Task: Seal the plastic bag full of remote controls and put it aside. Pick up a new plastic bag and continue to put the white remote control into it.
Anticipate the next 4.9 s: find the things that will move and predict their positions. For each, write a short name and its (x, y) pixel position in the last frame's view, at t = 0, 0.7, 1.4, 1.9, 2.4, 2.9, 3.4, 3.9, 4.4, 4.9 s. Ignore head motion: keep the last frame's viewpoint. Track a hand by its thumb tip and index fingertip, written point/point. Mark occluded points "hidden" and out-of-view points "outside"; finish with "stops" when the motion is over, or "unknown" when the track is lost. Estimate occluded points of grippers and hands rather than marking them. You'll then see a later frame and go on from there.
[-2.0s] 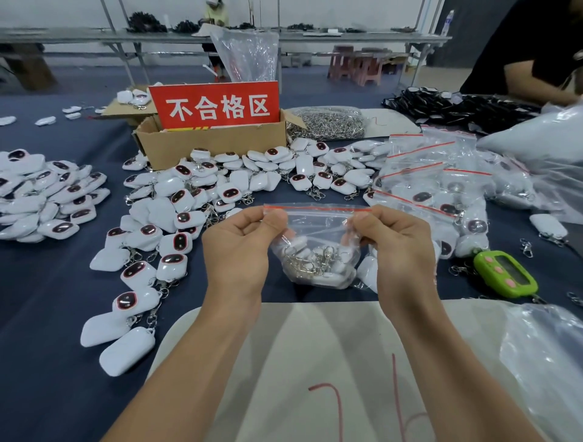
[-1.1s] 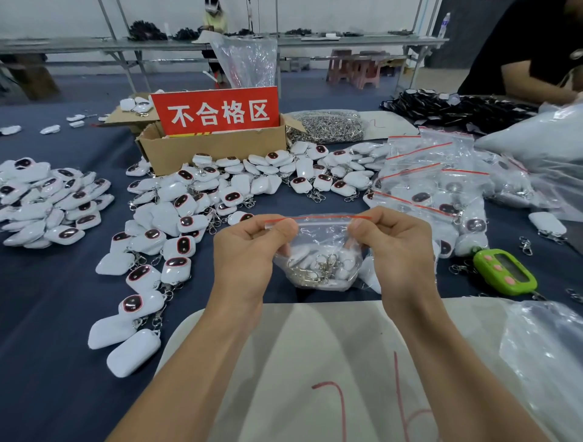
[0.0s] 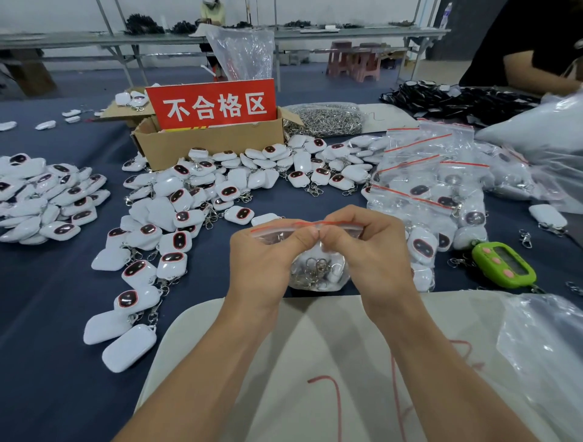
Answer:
zip bag full of white remotes: (318, 259) (318, 249) (309, 243) (311, 251) (320, 225) (413, 246) (440, 243) (410, 241) (416, 234) (416, 234)
clear zip bag with red strip: (545, 354) (545, 354) (545, 354) (545, 354) (545, 354) (545, 354) (545, 354) outside (469, 296) (325, 237)
spare clear zip bags: (550, 358) (550, 358) (550, 358) (550, 358) (550, 358) (550, 358) (550, 358) outside (451, 309) (443, 255)
left hand: (318, 231)/(317, 229) (294, 211)/(303, 224) (267, 201)/(284, 210) (290, 210)/(301, 218) (307, 224)/(311, 207) (406, 238)/(394, 233) (437, 242)/(416, 193) (439, 277)/(455, 245) (426, 241)/(424, 251) (296, 216)/(305, 227)
right hand: (316, 230)/(317, 232) (340, 222)/(341, 230) (339, 216)/(335, 228) (319, 229)/(321, 240) (300, 255)/(314, 252) (419, 231)/(417, 236) (469, 230)/(474, 213) (522, 334)/(505, 309) (425, 236)/(418, 240) (477, 204)/(459, 188)

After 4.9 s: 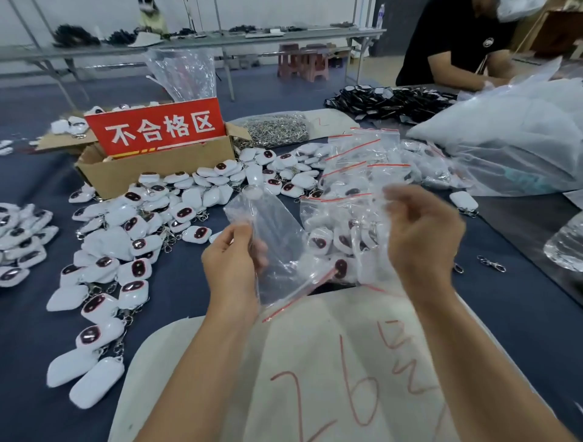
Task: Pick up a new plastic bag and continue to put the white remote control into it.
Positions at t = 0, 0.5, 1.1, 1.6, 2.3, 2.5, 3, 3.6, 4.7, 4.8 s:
clear zip bag with red strip: (271, 251) (259, 247) (252, 237) (223, 243) (198, 264) (207, 253) (219, 265) (189, 258) stops
spare clear zip bags: (381, 248) (449, 233) stops
white keychain remote: (217, 238) (217, 238) (217, 238) (217, 238) (217, 238) (217, 238) (253, 241) (265, 248) stops
left hand: (250, 231)/(257, 241) (227, 223)/(243, 225) (257, 245)/(259, 231) (208, 257)/(218, 203) (231, 287)/(255, 216) (192, 275)/(208, 208) (214, 276)/(220, 204) (253, 245)/(264, 230) (257, 248)/(256, 231) (257, 247)/(254, 235)
right hand: (398, 203)/(383, 190) (293, 252)/(292, 267) (254, 237)/(263, 240) (241, 249)/(235, 248) (252, 257)/(238, 272) (253, 245)/(235, 215) (260, 235)/(253, 248) (269, 243)/(257, 245) (274, 247)/(271, 241) (276, 246)/(268, 241)

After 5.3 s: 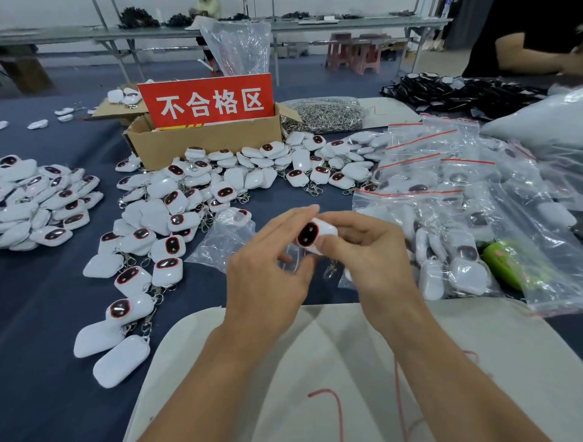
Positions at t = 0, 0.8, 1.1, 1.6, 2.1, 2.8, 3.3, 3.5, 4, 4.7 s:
clear zip bag with red strip: (228, 242) (243, 241) (253, 229) (225, 211) (211, 261) (178, 258) (178, 264) stops
white keychain remote: (316, 235) (324, 233) (287, 238) (222, 219) (207, 273) (198, 271) (191, 270) stops
white keychain remote: hidden hidden hidden hidden hidden (279, 226) (297, 229) (296, 231) (298, 244) (292, 242)
white keychain remote: hidden hidden hidden hidden hidden (289, 211) (285, 218) stops
left hand: (312, 251)/(312, 206) (298, 252)/(290, 228) (273, 238)/(293, 220) (190, 204)/(201, 177) (265, 250)/(265, 238) (253, 234)/(246, 208) (280, 225)/(293, 213) (279, 227)/(291, 215) (282, 224)/(299, 216) (284, 229)/(294, 217)
right hand: (313, 237)/(310, 218) (327, 225)/(338, 240) (298, 248)/(285, 240) (327, 223)/(308, 199) (288, 174)/(320, 146) (284, 236)/(286, 228) (286, 240)/(280, 265) (294, 234)/(288, 242) (299, 254)/(291, 262) (283, 256)/(276, 256)

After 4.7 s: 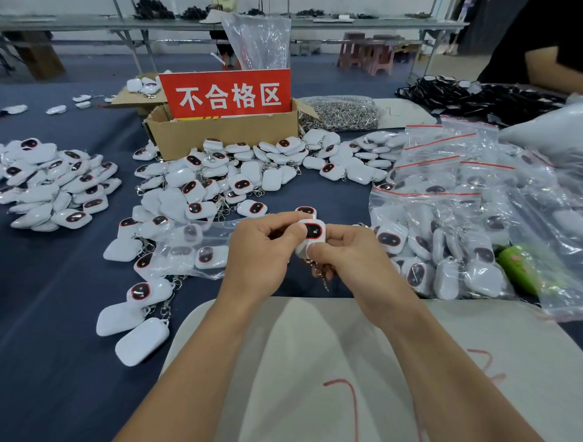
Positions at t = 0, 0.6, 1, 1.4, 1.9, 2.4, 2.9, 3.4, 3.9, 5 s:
clear zip bag with red strip: (200, 250) (200, 250) (200, 250) (200, 250) (200, 250) (202, 250) (230, 251) (229, 193) (237, 258) (224, 261)
white keychain remote: (312, 235) (319, 226) (322, 230) (332, 228) (312, 225) (301, 232) (311, 226) hidden hidden hidden
white keychain remote: hidden hidden hidden hidden hidden (279, 228) (279, 228) (279, 228) (308, 243) (318, 232)
left hand: (304, 222)/(314, 211) (311, 222)/(314, 209) (305, 236)/(314, 222) (328, 232)/(325, 211) (283, 207)/(288, 244) (269, 235)/(257, 198) (289, 225)/(306, 214) (184, 179)/(196, 159) (295, 240)/(299, 230) (311, 227)/(315, 208)
right hand: (302, 248)/(295, 247) (316, 233)/(316, 227) (326, 229)/(327, 220) (345, 224)/(333, 215) (321, 225)/(324, 241) (314, 234)/(319, 241) (311, 235)/(307, 231) (333, 235)/(319, 210) (310, 250)/(304, 224) (324, 227)/(307, 221)

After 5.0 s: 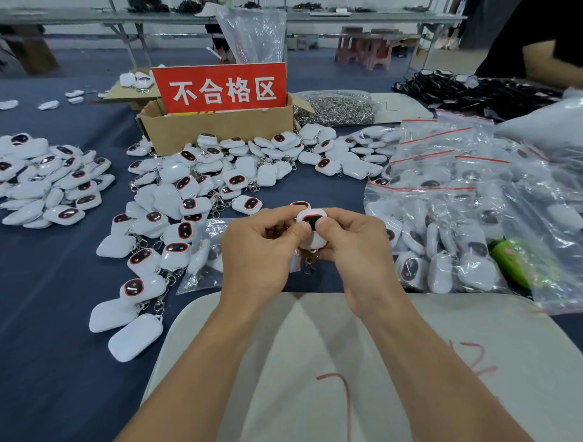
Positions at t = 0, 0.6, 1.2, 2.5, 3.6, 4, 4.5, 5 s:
clear zip bag with red strip: (219, 257) (219, 257) (219, 257) (227, 248) (254, 256) (234, 257) stops
white keychain remote: (312, 227) (309, 227) (311, 220) (315, 219) (287, 248) (287, 256) stops
white keychain remote: (321, 234) (321, 234) (321, 234) (321, 234) (320, 238) (320, 239) (332, 220) (316, 226)
left hand: (305, 223)/(308, 203) (301, 218)/(307, 205) (301, 213)/(305, 204) (314, 227)/(298, 206) (258, 198)/(281, 196) (199, 189)/(235, 188) (307, 220)/(311, 206) (299, 217)/(303, 206)
right hand: (318, 223)/(300, 216) (311, 237)/(299, 220) (312, 229)/(308, 209) (326, 209)/(326, 224) (324, 261)/(314, 219) (332, 256)/(314, 219) (319, 220)/(343, 180) (309, 222)/(313, 215)

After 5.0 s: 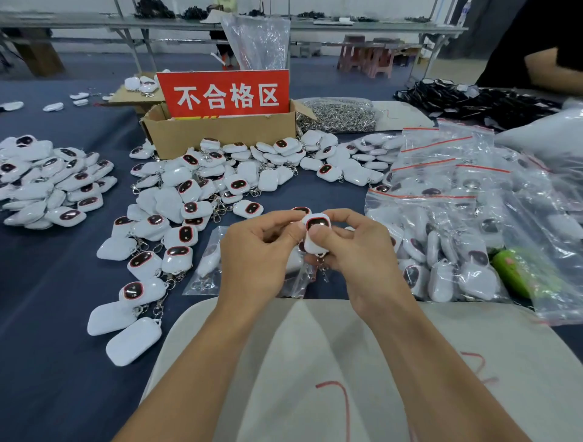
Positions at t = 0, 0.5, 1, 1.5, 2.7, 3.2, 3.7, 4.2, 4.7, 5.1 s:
clear zip bag with red strip: (232, 262) (232, 262) (232, 262) (232, 262) (232, 262) (234, 260) (259, 262) stops
white keychain remote: (317, 232) (316, 234) (314, 231) (321, 226) (311, 228) (301, 240) (282, 258) stops
white keychain remote: hidden hidden hidden hidden hidden hidden (346, 238) (340, 235) (336, 228) (322, 224)
left hand: (299, 223)/(304, 212) (305, 223)/(308, 212) (310, 218)/(313, 219) (307, 229)/(307, 220) (303, 210)/(309, 212) (293, 247)/(309, 202) (223, 199)/(244, 185) (184, 208)/(197, 191) (189, 209)/(200, 194) (221, 204)/(243, 198)
right hand: (309, 228)/(314, 221) (319, 232)/(316, 226) (317, 238)/(309, 221) (329, 238)/(317, 213) (321, 228)/(317, 228) (313, 250)/(305, 260) (346, 249)/(339, 209) (353, 247)/(334, 231) (324, 220)/(326, 218) (317, 233)/(335, 215)

